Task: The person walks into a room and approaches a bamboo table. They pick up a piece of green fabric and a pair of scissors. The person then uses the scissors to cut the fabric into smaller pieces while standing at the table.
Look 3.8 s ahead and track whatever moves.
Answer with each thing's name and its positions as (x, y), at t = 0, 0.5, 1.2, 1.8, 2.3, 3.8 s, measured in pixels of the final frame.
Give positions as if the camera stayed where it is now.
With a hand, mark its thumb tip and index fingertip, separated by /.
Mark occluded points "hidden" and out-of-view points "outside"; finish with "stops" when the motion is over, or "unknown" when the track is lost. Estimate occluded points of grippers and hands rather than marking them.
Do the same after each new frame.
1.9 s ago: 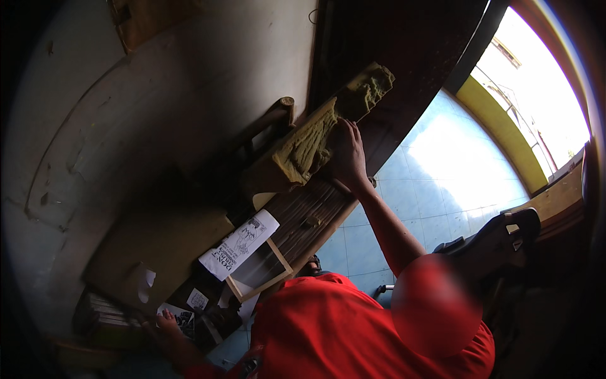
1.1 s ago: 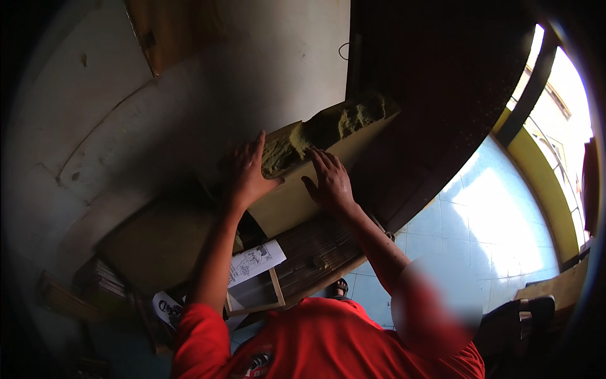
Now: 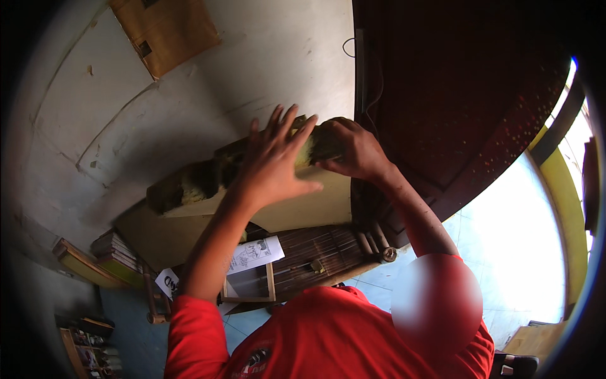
large olive-green foam sheet with ragged edge: (275, 185) (301, 178) (307, 185) (316, 192) (316, 187) (315, 170)
left hand: (312, 179)/(312, 118) (331, 143)/(332, 114) (347, 142)/(340, 139) (356, 163)/(350, 162) (350, 148)/(349, 143) (357, 122)/(348, 120)
right hand: (325, 157)/(328, 125) (343, 130)/(348, 124) (358, 137)/(359, 142) (370, 152)/(367, 154) (360, 163)/(363, 158) (369, 160)/(370, 156)

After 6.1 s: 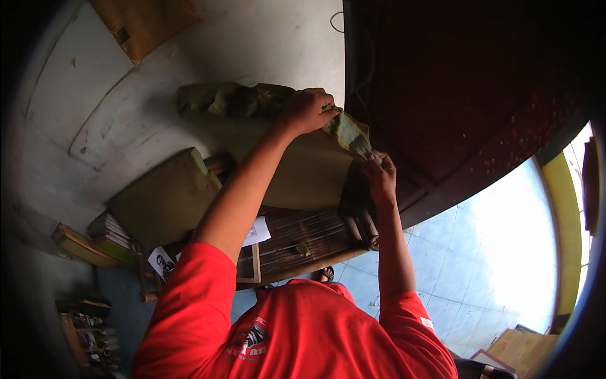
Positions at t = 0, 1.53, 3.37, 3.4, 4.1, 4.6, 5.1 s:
large olive-green foam sheet with ragged edge: (289, 152) (285, 162) (300, 137) stops
small green foam piece: (350, 135) (352, 171) (276, 234) (268, 238) (190, 340) (178, 350) (174, 336)
left hand: (337, 110)/(328, 106) (359, 152)/(362, 153) (278, 233)/(261, 226) (272, 238)/(254, 232) (178, 352)/(185, 331) (165, 357)/(172, 338) (171, 335)/(177, 331)
right hand: (372, 156)/(371, 153) (365, 168)/(364, 172) (277, 244)/(272, 237) (273, 242)/(264, 240) (193, 345)/(186, 333) (181, 354)/(173, 347) (175, 338)/(173, 331)

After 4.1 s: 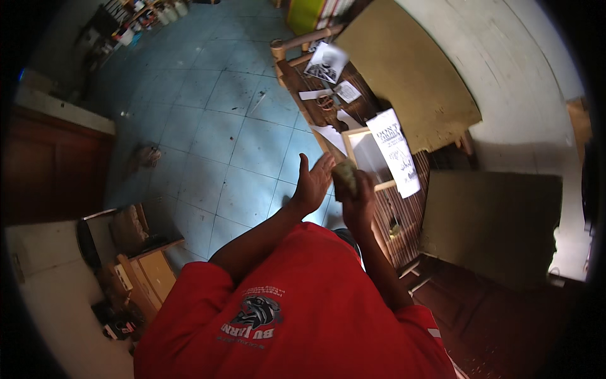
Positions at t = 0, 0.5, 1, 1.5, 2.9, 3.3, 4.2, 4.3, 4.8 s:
small green foam piece: (345, 180) (288, 142) (282, 116) (260, 106) (230, 146) (224, 141) (298, 47) (308, 36) (320, 22)
large metal scissors: (328, 99) (328, 99) (328, 99) (328, 99) (331, 98) (329, 97) (320, 57) (319, 44) (315, 21)
left hand: (302, 155)/(334, 155) (261, 120)/(291, 123) (285, 112)/(287, 117) (264, 101)/(260, 107) (234, 151)/(227, 142) (226, 145)/(221, 136) (293, 55)/(294, 40) (302, 44)/(304, 28) (312, 32)/(316, 13)
right hand: (339, 187)/(350, 171) (287, 151)/(290, 135) (284, 121)/(288, 113) (273, 107)/(274, 112) (319, 110)/(333, 113) (324, 110)/(331, 111) (315, 87)/(312, 91) (311, 73)/(312, 78) (306, 40)/(310, 53)

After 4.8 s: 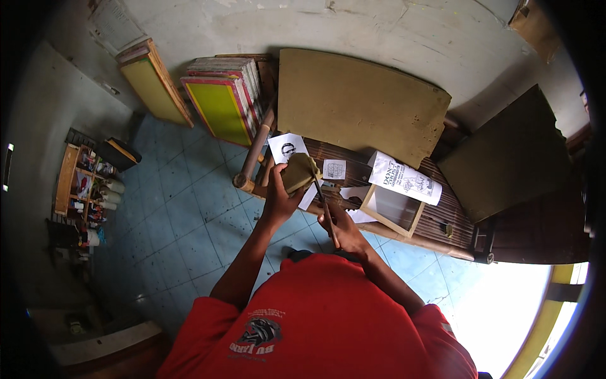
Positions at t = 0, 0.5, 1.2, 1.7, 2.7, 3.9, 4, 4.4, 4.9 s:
small green foam piece: (299, 171) (295, 183) (309, 202) (318, 190) (360, 178) (346, 169) (346, 168) (347, 172) (337, 171)
large metal scissors: (326, 208) (318, 222) (334, 238) (339, 230) (397, 200) (338, 196) (339, 197) (343, 198) (342, 203)
left hand: (302, 188)/(286, 165) (296, 199)/(283, 176) (303, 217)/(302, 196) (316, 192)/(312, 182) (356, 175)/(359, 174) (336, 171)/(346, 179) (335, 172)/(346, 179) (337, 172)/(347, 180) (331, 165)/(338, 167)
right hand: (318, 217)/(323, 215) (316, 228)/(317, 222) (330, 236)/(327, 239) (332, 234)/(334, 230) (386, 213)/(376, 213) (328, 208)/(351, 205) (329, 209)/(350, 206) (335, 210)/(349, 213) (340, 212)/(344, 212)

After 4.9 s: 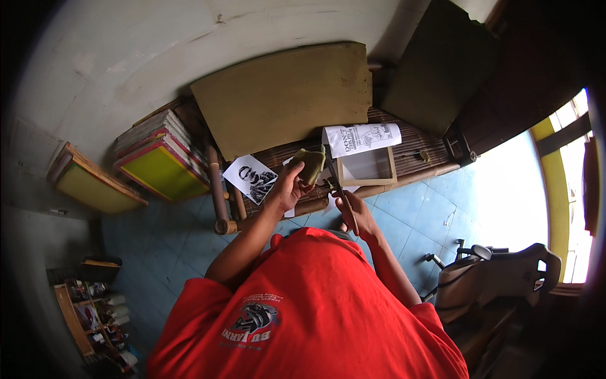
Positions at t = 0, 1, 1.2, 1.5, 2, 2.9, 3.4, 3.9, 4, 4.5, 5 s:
small green foam piece: (309, 166) (315, 171) (316, 176) (316, 177) (321, 183) (324, 192) (311, 182) stops
large metal scissors: (340, 189) (334, 205) (335, 204) (336, 207) (338, 208) (341, 211) (344, 204) (335, 206) stops
left hand: (301, 163)/(307, 161) (314, 172)/(311, 164) (315, 177)/(312, 169) (314, 182)/(310, 171) (321, 188)/(320, 175) (325, 195)/(329, 185) (307, 181)/(310, 179) (300, 177)/(303, 167) (302, 179)/(302, 170) (308, 181)/(307, 170) (306, 182)/(308, 171)
right hand: (336, 199)/(336, 197) (326, 213)/(332, 213) (327, 216)/(333, 210) (328, 219)/(332, 213) (330, 219)/(335, 215) (331, 219)/(337, 217) (338, 209)/(341, 219) (330, 219)/(333, 215) stops

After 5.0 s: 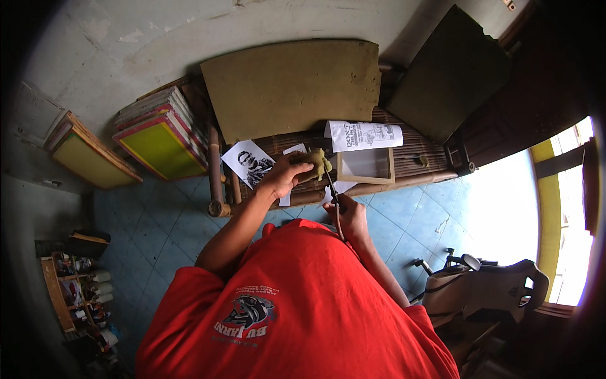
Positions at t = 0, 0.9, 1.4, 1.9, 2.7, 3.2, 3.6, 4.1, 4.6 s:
small green foam piece: (313, 164) (322, 171) (325, 177) (328, 184) (325, 184) (329, 188) (329, 189) (329, 192) (320, 186)
large metal scissors: (333, 194) (337, 201) (343, 204) (343, 206) (340, 204) (342, 202) (343, 202) (342, 205) (348, 197)
left hand: (310, 167)/(312, 157) (320, 182)/(320, 169) (331, 183)/(329, 173) (332, 194)/(332, 185) (328, 188)/(330, 179) (331, 192)/(332, 183) (331, 190)/(332, 185) (329, 199)/(329, 185) (318, 186)/(322, 176)
right hand: (325, 206)/(335, 203) (322, 215)/(338, 190) (331, 216)/(338, 210) (331, 219)/(339, 210) (330, 213)/(335, 212) (332, 213)/(335, 212) (332, 212)/(338, 216) (331, 215)/(337, 218) (340, 207)/(339, 207)

